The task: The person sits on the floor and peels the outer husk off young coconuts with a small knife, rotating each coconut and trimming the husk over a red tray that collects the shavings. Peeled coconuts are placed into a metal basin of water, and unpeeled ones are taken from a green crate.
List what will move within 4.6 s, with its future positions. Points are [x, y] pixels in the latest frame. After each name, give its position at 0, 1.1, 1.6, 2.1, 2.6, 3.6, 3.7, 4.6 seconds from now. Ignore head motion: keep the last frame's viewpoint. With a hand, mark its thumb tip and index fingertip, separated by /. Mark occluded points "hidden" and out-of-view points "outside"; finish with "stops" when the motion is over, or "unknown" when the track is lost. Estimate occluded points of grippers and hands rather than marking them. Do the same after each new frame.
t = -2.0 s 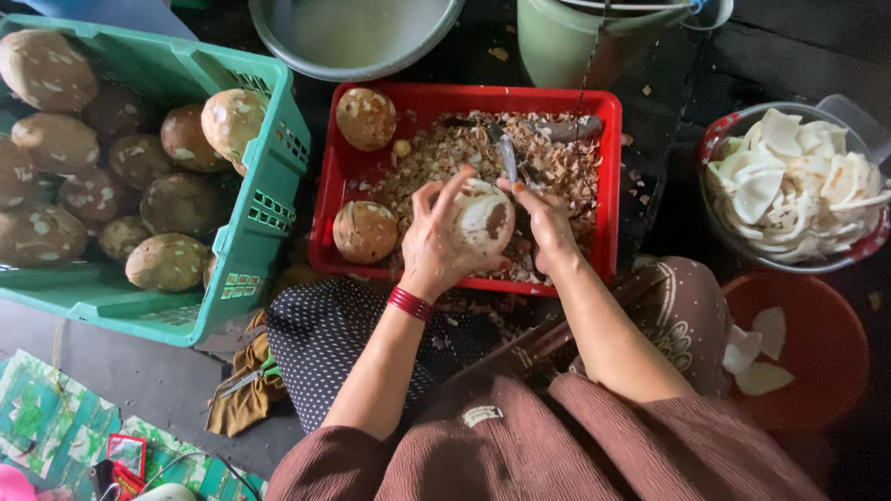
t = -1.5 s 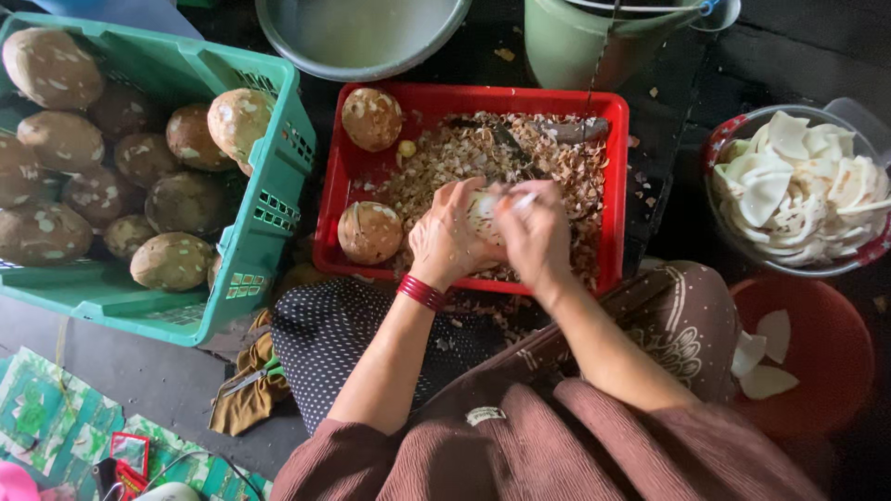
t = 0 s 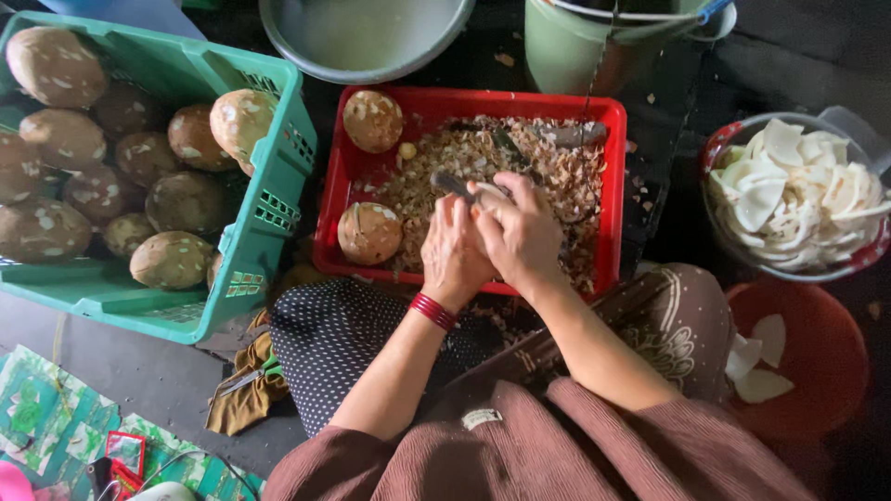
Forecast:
partly peeled white coconut: [479, 230] [480, 220] [480, 216] [482, 219] [485, 220] [485, 219] [485, 219] [472, 212]
small peeling knife: [462, 189] [523, 178] [518, 171] [509, 181] [510, 165] [508, 166] [508, 166] [490, 170]
left hand: [513, 253]/[475, 185] [499, 273]/[461, 177] [503, 251]/[465, 172] [501, 252]/[479, 190] [499, 251]/[480, 182] [501, 248]/[481, 180] [499, 249]/[480, 182] [490, 240]/[463, 174]
right hand: [487, 195]/[497, 182] [525, 192]/[510, 187] [527, 187]/[512, 183] [503, 190]/[502, 189] [511, 183]/[505, 184] [511, 185]/[505, 181] [512, 185]/[505, 179] [491, 187]/[488, 193]

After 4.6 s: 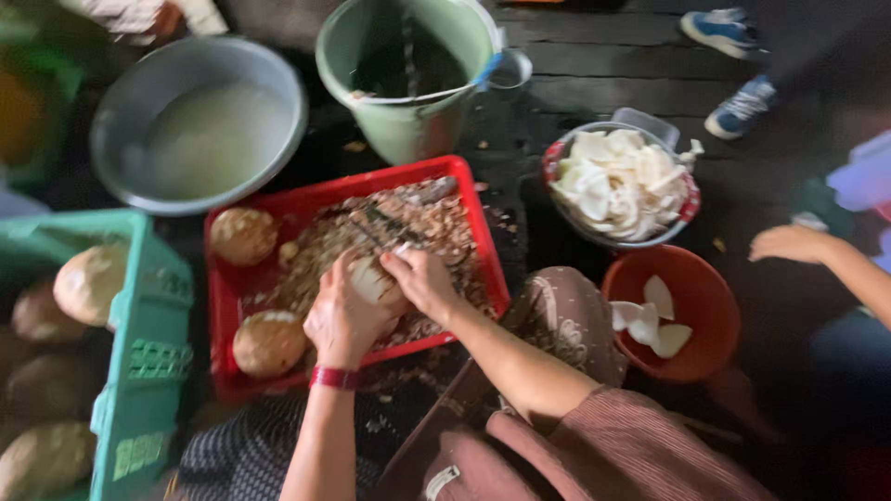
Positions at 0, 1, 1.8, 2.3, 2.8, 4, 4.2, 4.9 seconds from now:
partly peeled white coconut: [373, 285] [379, 292] [398, 289] [388, 290] [386, 291] [384, 280] stops
small peeling knife: [379, 242] [372, 275] [406, 229] [406, 261] [377, 249] [403, 235] [357, 286] [379, 277]
left hand: [399, 305]/[353, 254] [405, 289]/[370, 258] [412, 312]/[381, 272] [403, 291]/[377, 261] [416, 304]/[376, 270] [417, 306]/[363, 255] [411, 296]/[372, 253] [415, 307]/[383, 263]
right hand: [383, 257]/[385, 263] [386, 272]/[386, 267] [412, 252]/[417, 249] [402, 263]/[403, 254] [401, 262]/[398, 256] [411, 253]/[396, 248] [387, 269]/[393, 252] [398, 266]/[403, 269]

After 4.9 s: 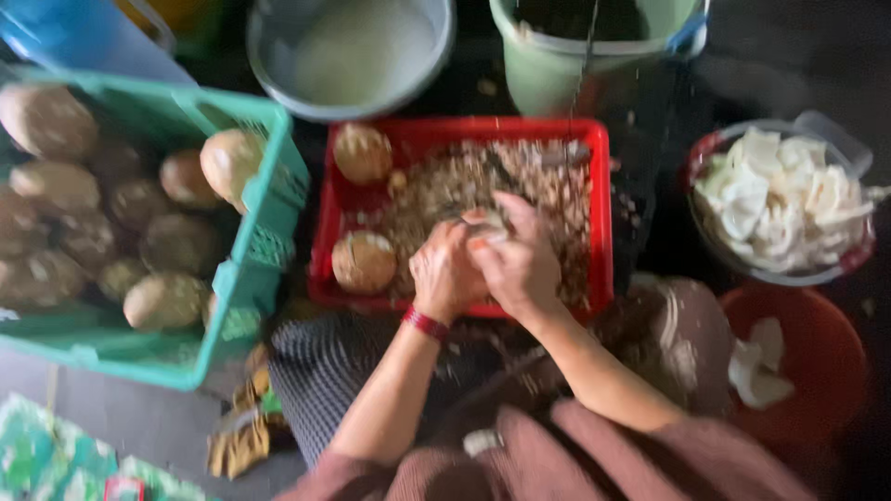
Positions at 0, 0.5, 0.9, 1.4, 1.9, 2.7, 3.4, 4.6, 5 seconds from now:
small peeling knife: [473, 228] [505, 198] [501, 194] [501, 191] [470, 221] [486, 221] [478, 211] [494, 194] [494, 197]
left hand: [501, 268]/[481, 216] [497, 283]/[478, 214] [492, 292]/[480, 225] [500, 290]/[478, 218] [496, 265]/[478, 205] [494, 254]/[477, 201] [500, 274]/[471, 196] [495, 284]/[438, 209] [487, 276]/[433, 213]
right hand: [496, 223]/[498, 227] [505, 229]/[509, 227] [501, 210]/[494, 206] [517, 209]/[501, 204] [490, 229]/[493, 225] [481, 233]/[494, 212] [496, 215]/[497, 206] [510, 206]/[496, 230] [504, 207]/[496, 221]

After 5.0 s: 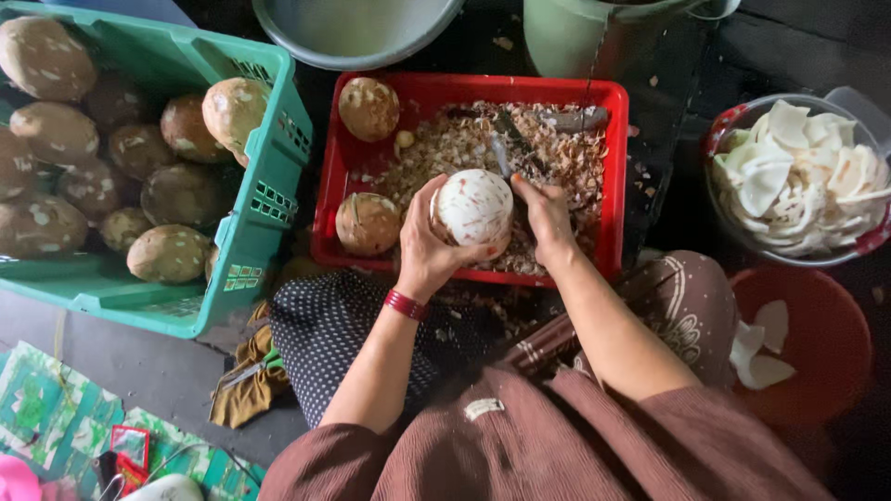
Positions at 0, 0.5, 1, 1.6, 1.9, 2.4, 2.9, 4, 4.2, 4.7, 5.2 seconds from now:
small peeling knife: [504, 164] [510, 158] [507, 162] [521, 160] [508, 167] [511, 152] [445, 198] [477, 194] [504, 179] [501, 167] [510, 167]
left hand: [492, 244]/[440, 177] [489, 256]/[444, 175] [495, 262]/[469, 181] [506, 252]/[472, 183] [508, 258]/[470, 190] [501, 256]/[478, 198] [501, 241]/[470, 193] [507, 240]/[471, 189] [508, 245]/[474, 191] [502, 246]/[470, 187] [499, 262]/[455, 175]
right hand: [514, 175]/[504, 189] [518, 181]/[507, 179] [516, 190]/[508, 185] [520, 191]/[509, 176] [516, 189]/[500, 183] [510, 190]/[506, 177] [480, 207]/[478, 185] [498, 202]/[495, 189] [510, 189]/[496, 188] [513, 181]/[502, 184] [515, 185]/[497, 180]

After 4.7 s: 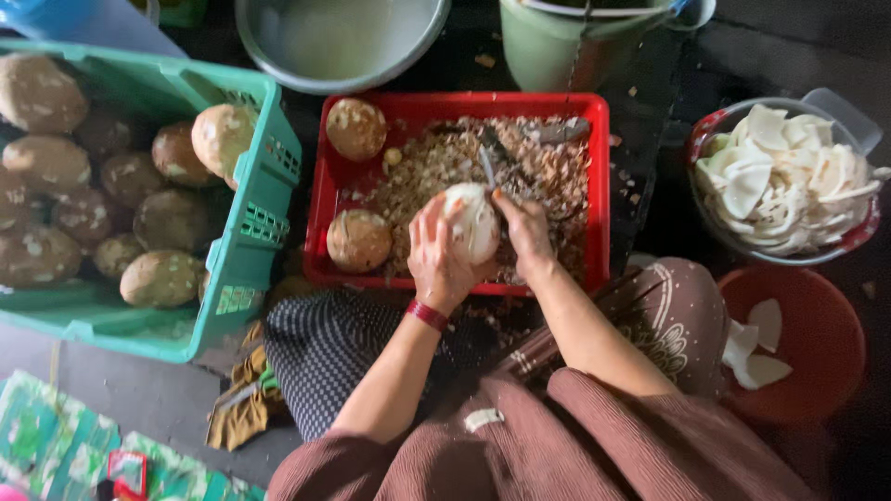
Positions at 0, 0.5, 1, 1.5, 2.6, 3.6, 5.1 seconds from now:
small peeling knife: [490, 178] [498, 178] [486, 187] [493, 209] hidden [506, 191] [480, 215]
left hand: [494, 256]/[459, 199] [491, 272]/[444, 188] [488, 264]/[445, 187] [493, 270]/[450, 193] [494, 266]/[457, 191] [495, 262]/[443, 191] [492, 238]/[466, 193]
right hand: [502, 192]/[491, 194] [504, 195]/[487, 191] [504, 209]/[497, 219] [507, 231]/[501, 228] [474, 214]/[479, 198] [500, 209]/[487, 196] [479, 211]/[489, 190]

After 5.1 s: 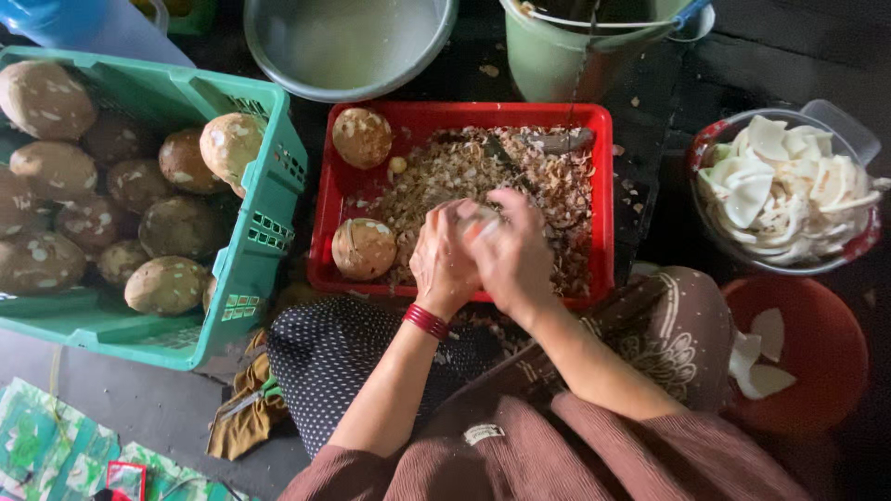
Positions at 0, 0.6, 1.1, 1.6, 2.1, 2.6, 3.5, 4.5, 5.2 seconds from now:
small peeling knife: [484, 225] [516, 203] [510, 196] [477, 183] [494, 180] [499, 182] [498, 184] [514, 189] [505, 183]
left hand: [496, 248]/[471, 203] [494, 255]/[464, 207] [488, 268]/[456, 208] [495, 263]/[460, 209] [493, 269]/[467, 227] [477, 271]/[423, 212] [470, 277]/[426, 202] [456, 253]/[421, 211] [420, 250]/[419, 215]
right hand: [483, 221]/[494, 200] [492, 206]/[496, 205] [497, 205]/[492, 207] [489, 205]/[491, 197] [495, 205]/[496, 208] [507, 205]/[502, 217] [505, 205]/[493, 206] [509, 203]/[509, 193] [506, 231]/[492, 202]

